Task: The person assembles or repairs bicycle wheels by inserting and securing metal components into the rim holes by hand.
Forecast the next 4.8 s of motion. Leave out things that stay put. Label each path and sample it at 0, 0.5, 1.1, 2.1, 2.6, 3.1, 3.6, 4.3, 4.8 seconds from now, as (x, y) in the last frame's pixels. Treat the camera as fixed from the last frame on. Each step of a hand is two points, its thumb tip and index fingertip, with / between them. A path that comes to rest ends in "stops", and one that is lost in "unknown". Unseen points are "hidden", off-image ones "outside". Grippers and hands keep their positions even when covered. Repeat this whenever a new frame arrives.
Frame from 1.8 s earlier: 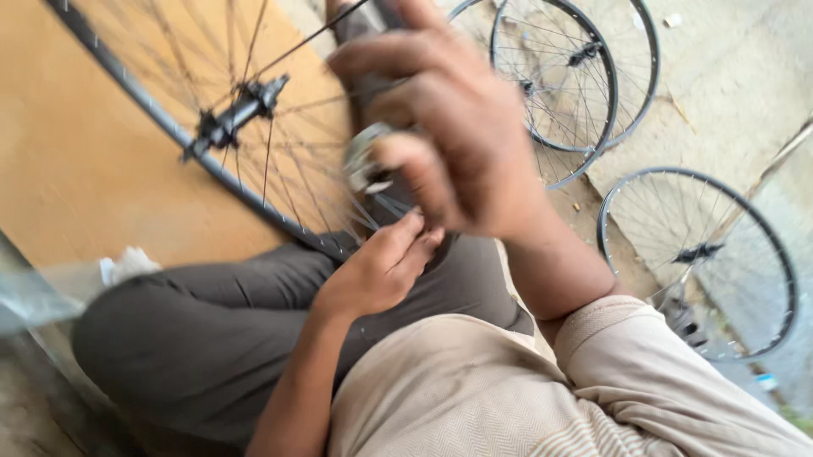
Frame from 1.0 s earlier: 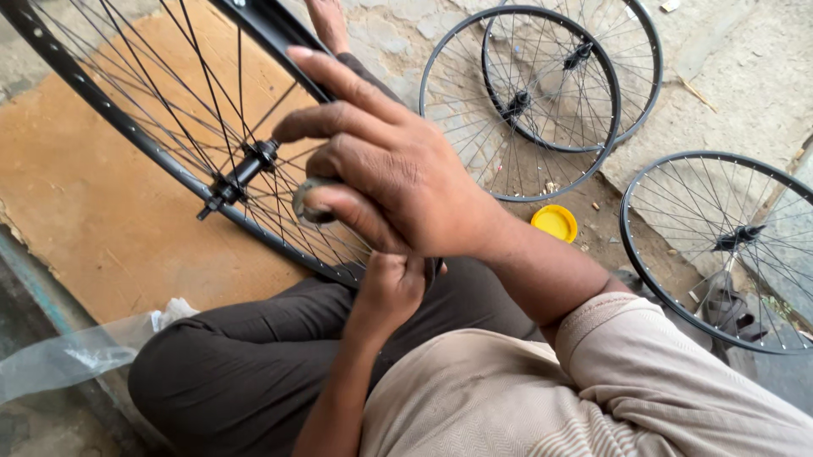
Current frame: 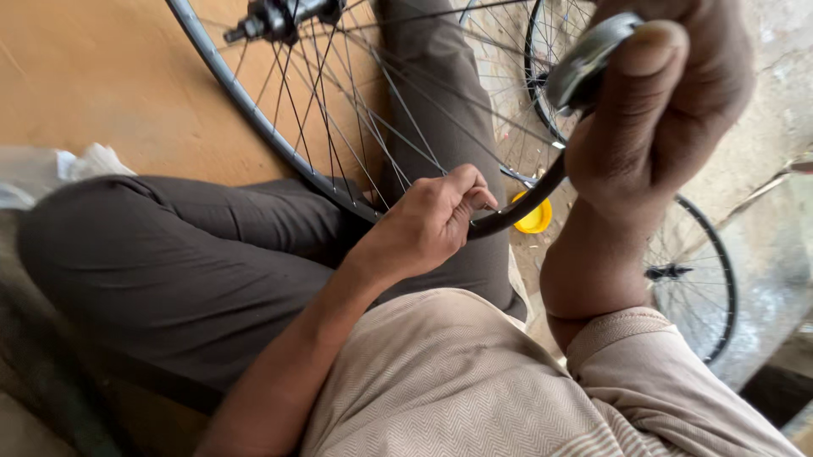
black spoked bicycle wheel: (305, 15) (369, 61) outside outside (380, 12) (384, 11) (374, 10) (374, 3) outside
round silver spoke wrench: (591, 61) (620, 65) hidden (182, 98) (106, 90) (141, 92) (86, 92) (114, 82) (122, 71)
left hand: (488, 197)/(484, 203) (509, 196)/(492, 204) (308, 172)/(311, 150) (58, 111)/(73, 47) outside/(10, 5) (13, 101)/(17, 16) outside/(10, 10) outside (6, 102)/(2, 8)
right hand: (646, 55)/(590, 44) (639, 69)/(598, 66) (501, 40)/(480, 44) (207, 112)/(135, 33) (99, 119)/(40, 31) (136, 151)/(77, 13) (106, 139)/(47, 51) (143, 162)/(88, 39) (147, 144)/(148, 103)

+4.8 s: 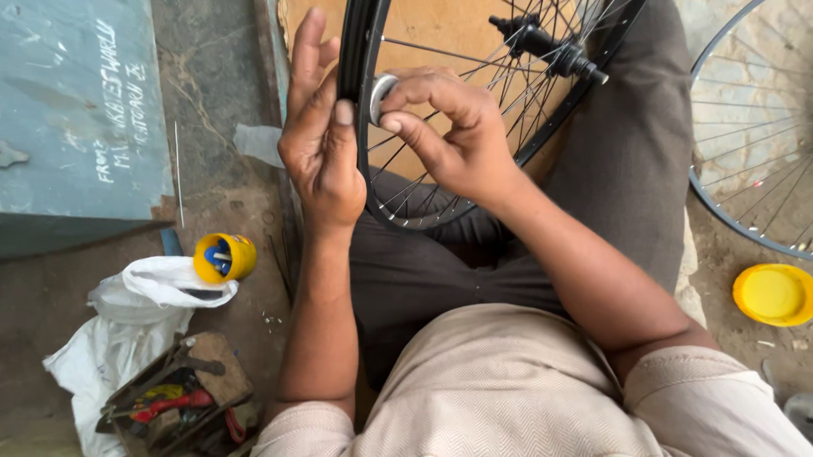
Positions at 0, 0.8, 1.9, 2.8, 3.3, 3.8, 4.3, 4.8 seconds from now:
black spoked bicycle wheel: (546, 47) (537, 57) (528, 58) (495, 54) (509, 59) (532, 54) (538, 81) (545, 65)
round silver spoke wrench: (382, 99) (380, 149) (391, 161) (375, 146) (384, 58) (380, 66) (383, 102) (377, 104)
left hand: (342, 111)/(353, 74) (348, 122)/(357, 70) (353, 131)/(360, 81) (345, 121)/(348, 67) (385, 149)/(347, 85) (384, 157)/(334, 106) (367, 160)/(344, 105) (366, 152)/(347, 101)
right hand: (383, 135)/(388, 115) (384, 161)/(382, 141) (394, 169)/(384, 134) (384, 178)/(379, 138) (380, 89)/(385, 58) (374, 121)/(385, 79) (384, 94)/(378, 92) (385, 114)/(368, 58)

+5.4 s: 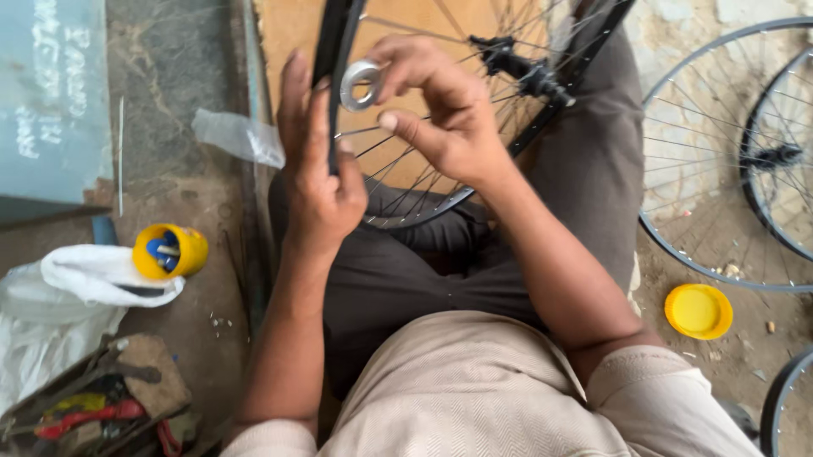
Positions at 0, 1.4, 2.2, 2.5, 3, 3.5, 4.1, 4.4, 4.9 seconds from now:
black spoked bicycle wheel: (521, 70) (512, 65) (503, 67) (502, 65) (507, 66) (500, 73) (506, 61) (516, 78) (514, 78)
round silver spoke wrench: (361, 85) (364, 132) (363, 133) (362, 137) (374, 143) (370, 143) (397, 113) (375, 125) (385, 111)
left hand: (337, 138)/(324, 82) (350, 170)/(329, 123) (349, 174)/(331, 124) (350, 174)/(328, 127) (350, 177)/(334, 133) (351, 180)/(334, 132) (373, 177)/(337, 146) (365, 160)/(339, 118) (359, 155)/(341, 116)
right hand: (359, 100)/(344, 52) (368, 146)/(365, 114) (371, 167)/(361, 120) (369, 166)/(359, 121) (377, 155)/(371, 123) (374, 175)/(367, 140) (379, 146)/(394, 119) (379, 124)/(373, 97) (381, 146)/(381, 101)

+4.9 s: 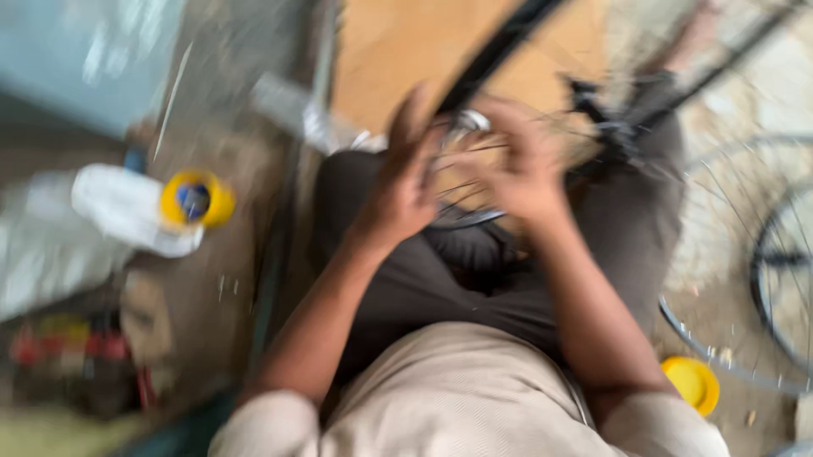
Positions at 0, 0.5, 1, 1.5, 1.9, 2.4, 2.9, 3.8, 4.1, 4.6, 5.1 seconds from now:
black spoked bicycle wheel: (601, 121) (507, 113) (511, 105) (589, 97) (609, 89) (604, 112) (613, 110) (620, 105) (618, 108) (612, 111) (610, 99)
round silver spoke wrench: (470, 123) (554, 119) (526, 123) (467, 131) (476, 92) (461, 119) (455, 127) (458, 126) (461, 133) (467, 131) (468, 125)
left hand: (430, 157)/(439, 116) (487, 143)/(495, 132) (476, 150)/(488, 132) (435, 155)/(441, 122) (431, 161)/(413, 121) (419, 153)/(434, 101) (422, 154)/(441, 103) (417, 153)/(435, 102) (417, 155)/(436, 109) (422, 160)/(440, 115) (445, 181)/(424, 144)
right hand: (457, 153)/(469, 113) (505, 116)/(509, 114) (515, 139)/(514, 125) (459, 130)/(469, 121) (473, 127)/(492, 106) (467, 133)/(466, 107) (455, 134)/(455, 99) (458, 146)/(463, 96) (461, 149)/(465, 106) (467, 166)/(479, 134) (459, 152)/(477, 121)

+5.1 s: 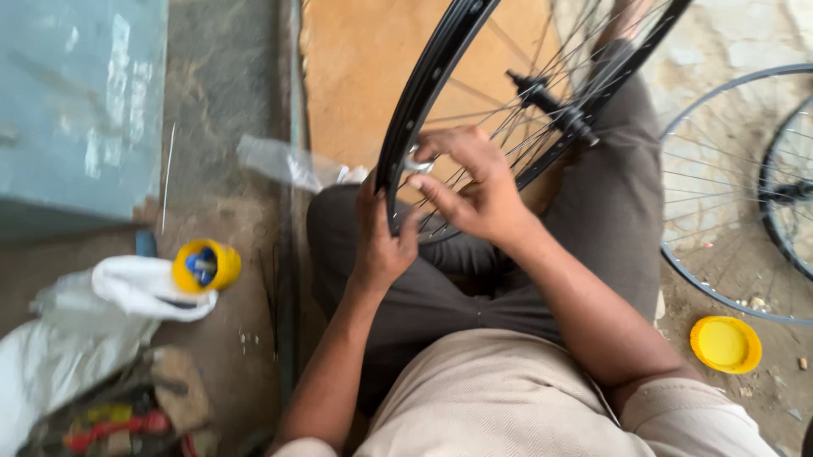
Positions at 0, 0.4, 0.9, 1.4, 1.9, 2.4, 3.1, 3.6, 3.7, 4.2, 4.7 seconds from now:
black spoked bicycle wheel: (553, 108) (605, 131) (611, 142) (624, 126) (582, 122) (580, 121) (582, 127) (590, 131) (589, 116) (612, 150) (605, 142)
round silver spoke wrench: (418, 160) (500, 137) (471, 164) (452, 155) (425, 140) (409, 139) (418, 142) (444, 135) (462, 131) hidden hidden
left hand: (417, 210)/(387, 181) (428, 193)/(427, 153) (420, 191)/(428, 151) (425, 181)/(435, 136) (388, 171)/(394, 125) (382, 174)/(388, 127) (390, 176)/(392, 127) (411, 191)/(397, 159) (411, 190)/(407, 153) (442, 211)/(455, 175) (451, 211)/(464, 174)
right hand: (415, 186)/(425, 154) (489, 171)/(501, 149) (464, 186)/(467, 150) (449, 165)/(445, 133) (428, 156)/(426, 118) (413, 163)/(417, 129) (422, 173)/(421, 138) (439, 158)/(452, 137) (467, 159)/(478, 146) (481, 206)/(476, 201) (479, 188)/(486, 182)

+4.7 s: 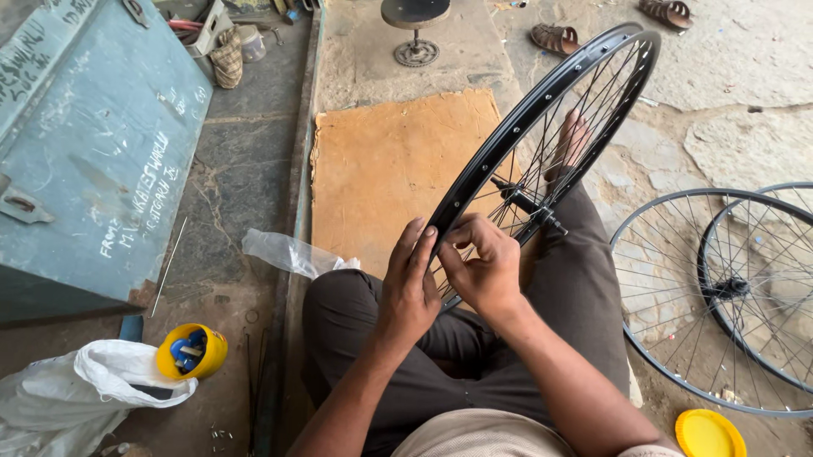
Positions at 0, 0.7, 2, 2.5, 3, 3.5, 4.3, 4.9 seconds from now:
black spoked bicycle wheel: (527, 204) (532, 206) (406, 201) (472, 180) (476, 192) (480, 192) (489, 191) (492, 194)
round silver spoke wrench: hidden (470, 261) hidden (525, 224) (469, 224) (456, 223) (435, 221) (402, 221)
left hand: (423, 263)/(431, 228) (423, 267)/(429, 236) (236, 308)/(212, 287) (366, 235)/(360, 199) (361, 249)/(356, 210) (374, 247)/(372, 205) (379, 248)/(378, 209) (384, 255)/(386, 212)
right hand: (443, 240)/(448, 233) (443, 250)/(448, 242) (481, 265)/(482, 256) (521, 241)/(521, 202) (462, 246)/(472, 211) (455, 236)/(451, 227) (414, 239)/(437, 218) (404, 209)/(395, 217)

